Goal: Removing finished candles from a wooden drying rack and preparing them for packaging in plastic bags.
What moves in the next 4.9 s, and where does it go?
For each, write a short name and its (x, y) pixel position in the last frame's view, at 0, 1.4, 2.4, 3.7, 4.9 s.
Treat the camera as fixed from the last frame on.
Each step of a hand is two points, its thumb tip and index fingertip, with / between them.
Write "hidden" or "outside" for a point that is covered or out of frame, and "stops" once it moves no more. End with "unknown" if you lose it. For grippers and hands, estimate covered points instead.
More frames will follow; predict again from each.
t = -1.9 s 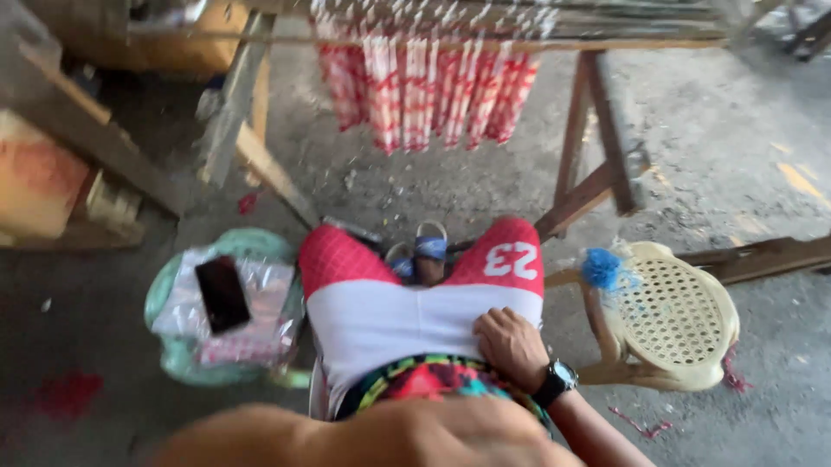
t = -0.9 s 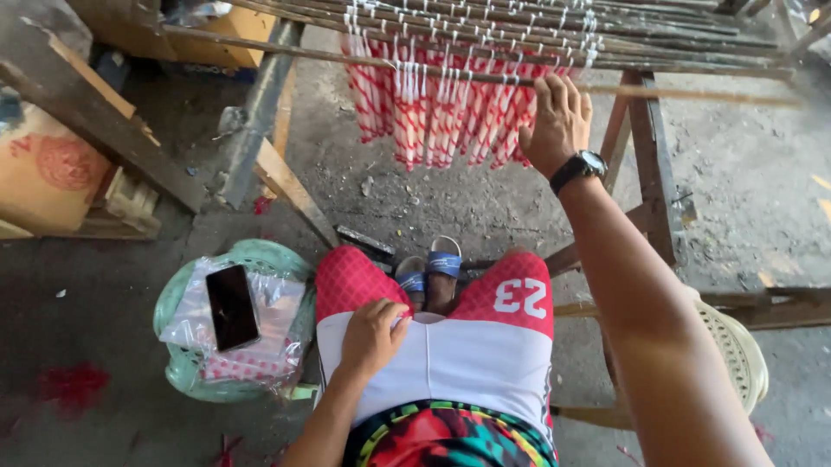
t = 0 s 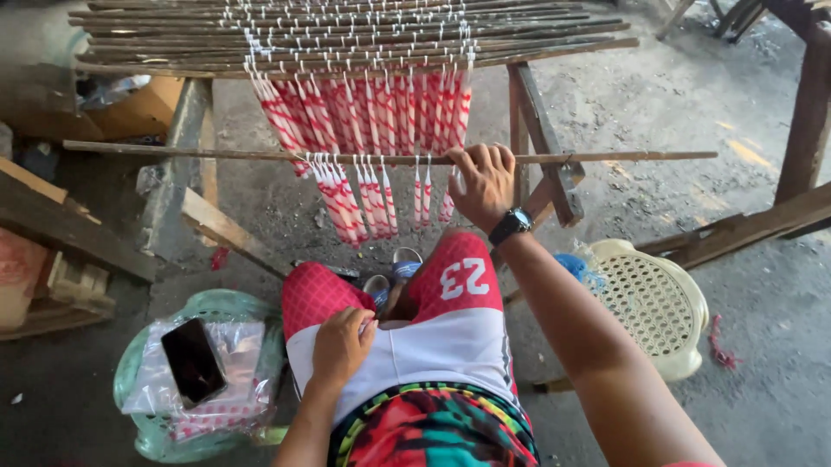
left hand: (374, 326)/(372, 317) (295, 179)/(277, 160) (297, 191)/(273, 160) (297, 189)/(270, 158) (338, 199)/(327, 197)
right hand: (451, 176)/(448, 157) (460, 178)/(442, 146) (424, 226)/(415, 223) (480, 181)/(474, 168) (462, 169)/(466, 145)

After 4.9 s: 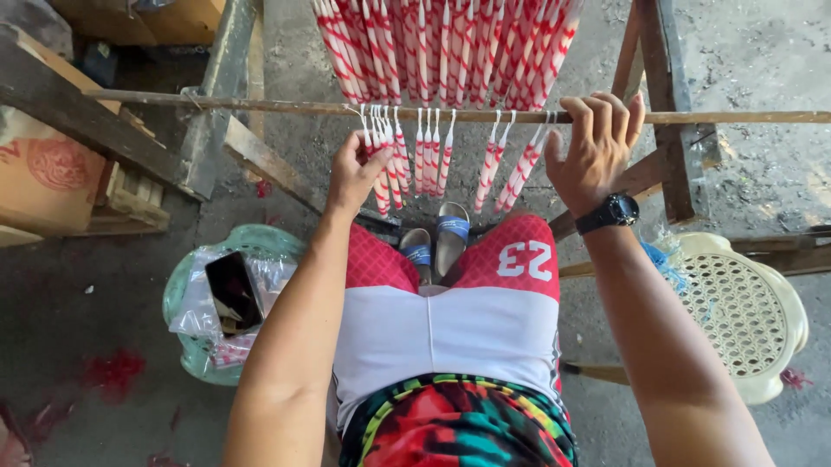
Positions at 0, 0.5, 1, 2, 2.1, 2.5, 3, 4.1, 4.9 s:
left hand: (393, 151)/(380, 146) (391, 144)/(380, 139) (398, 144)/(391, 140) (392, 149)/(381, 152) (390, 148)/(379, 153) (392, 155)/(384, 150) (391, 160)/(377, 152) (387, 155)/(382, 145) (361, 132)/(347, 130)

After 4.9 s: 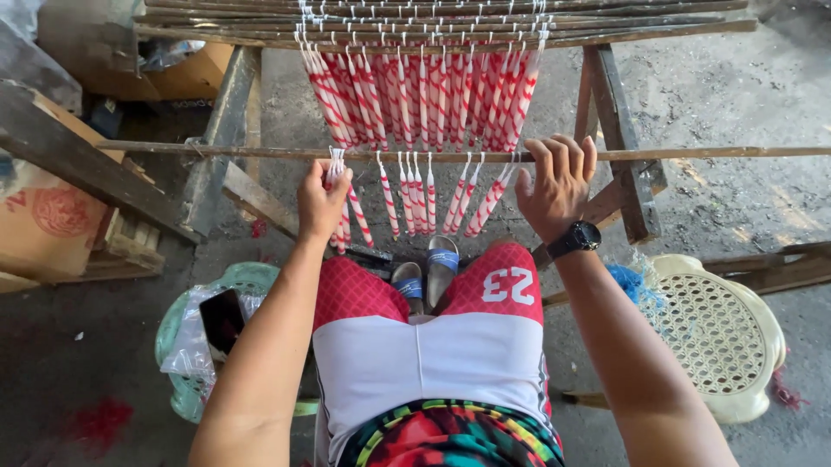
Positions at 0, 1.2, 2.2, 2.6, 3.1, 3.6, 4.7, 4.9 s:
wooden rod with red-and-white candles: (435, 157) (437, 157) (441, 158) (457, 156) (448, 160) (462, 154) (479, 160) (491, 167)
left hand: (348, 173)/(336, 171) (414, 182)/(410, 170) (332, 211)/(325, 199) (407, 190)/(395, 167) (445, 219)/(429, 173) (410, 322)/(412, 305) stops
right hand: (522, 168)/(529, 141) (524, 171)/(529, 141) (538, 176)/(530, 146) (531, 172)/(529, 144) (522, 173)/(526, 146) (528, 175)/(528, 146) (589, 208)/(582, 214) (589, 268)/(551, 276)

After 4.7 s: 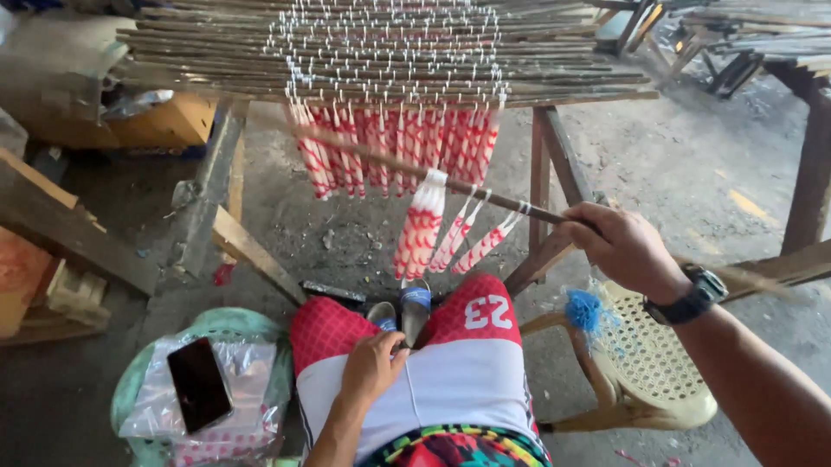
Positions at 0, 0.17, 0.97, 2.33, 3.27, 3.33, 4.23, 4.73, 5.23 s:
wooden rod with red-and-white candles: (467, 189) (484, 194) (626, 74) outside outside outside outside outside outside
left hand: (407, 350)/(402, 335) (404, 350)/(400, 334) (594, 373)/(594, 338) (669, 216)/(678, 182) (660, 172)/(655, 163) (658, 177)/(649, 172) (648, 199)/(636, 194) (671, 178)/(660, 173) (685, 164)/(670, 163)
right hand: (563, 225)/(556, 232) (572, 271)/(541, 282) (593, 143)/(581, 114) outside unknown

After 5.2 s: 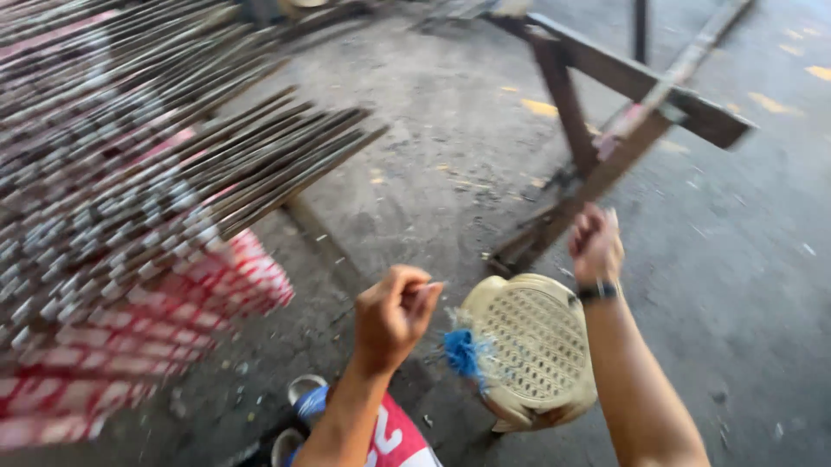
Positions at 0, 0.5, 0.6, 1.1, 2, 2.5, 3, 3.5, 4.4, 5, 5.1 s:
wooden rod with red-and-white candles: (117, 296) (117, 296) (117, 296) (117, 296) (117, 296) (117, 296) (117, 296) (117, 296) (163, 356) (179, 386) (191, 374)
left hand: (435, 287)/(422, 286) (308, 460)/(296, 442) outside outside outside outside outside outside outside outside outside
right hand: (609, 215)/(586, 215) (498, 365)/(484, 366) (475, 370)/(465, 365) (355, 381)/(344, 354) (363, 384)/(355, 357) (364, 389)/(357, 367) (362, 399)/(354, 381) (186, 382)/(148, 350) (218, 369)/(214, 350) (277, 380)/(257, 369) (288, 355)/(272, 350)

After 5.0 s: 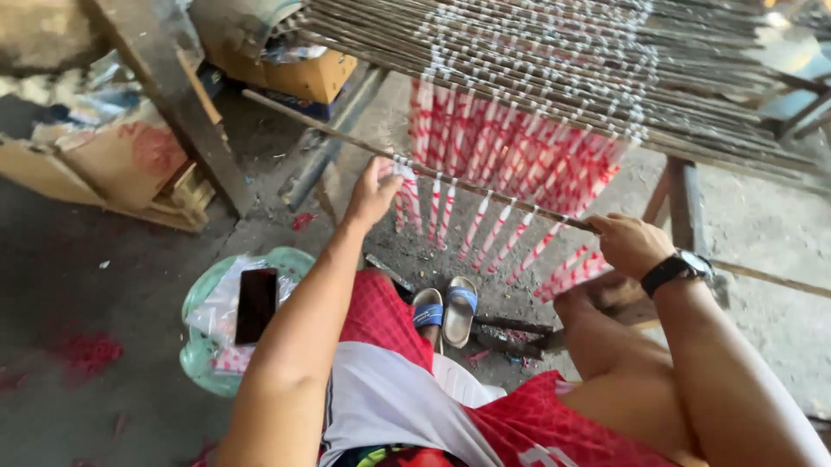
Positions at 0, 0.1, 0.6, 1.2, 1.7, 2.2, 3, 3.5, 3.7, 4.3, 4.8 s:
wooden rod with red-and-white candles: (506, 200) (513, 202) (542, 203) (540, 203) (542, 207) (544, 208) (541, 207) (541, 204) (540, 202) stops
left hand: (400, 178)/(393, 159) (409, 177)/(408, 166) (435, 195)/(433, 186) (433, 208)/(424, 201) (433, 201)/(427, 193) (434, 190)/(432, 190) (419, 198)/(416, 198) (415, 186)/(410, 181) (438, 205)/(441, 203) (459, 212)/(439, 180) (417, 188)/(413, 174)
right hand: (601, 240)/(590, 226) (612, 238)/(600, 228) (627, 228)/(618, 219) (636, 229)/(638, 214) (655, 237)/(664, 221) (663, 250)/(677, 226) (651, 251)/(660, 220) (648, 248)/(657, 219) (647, 246)/(657, 217) stops

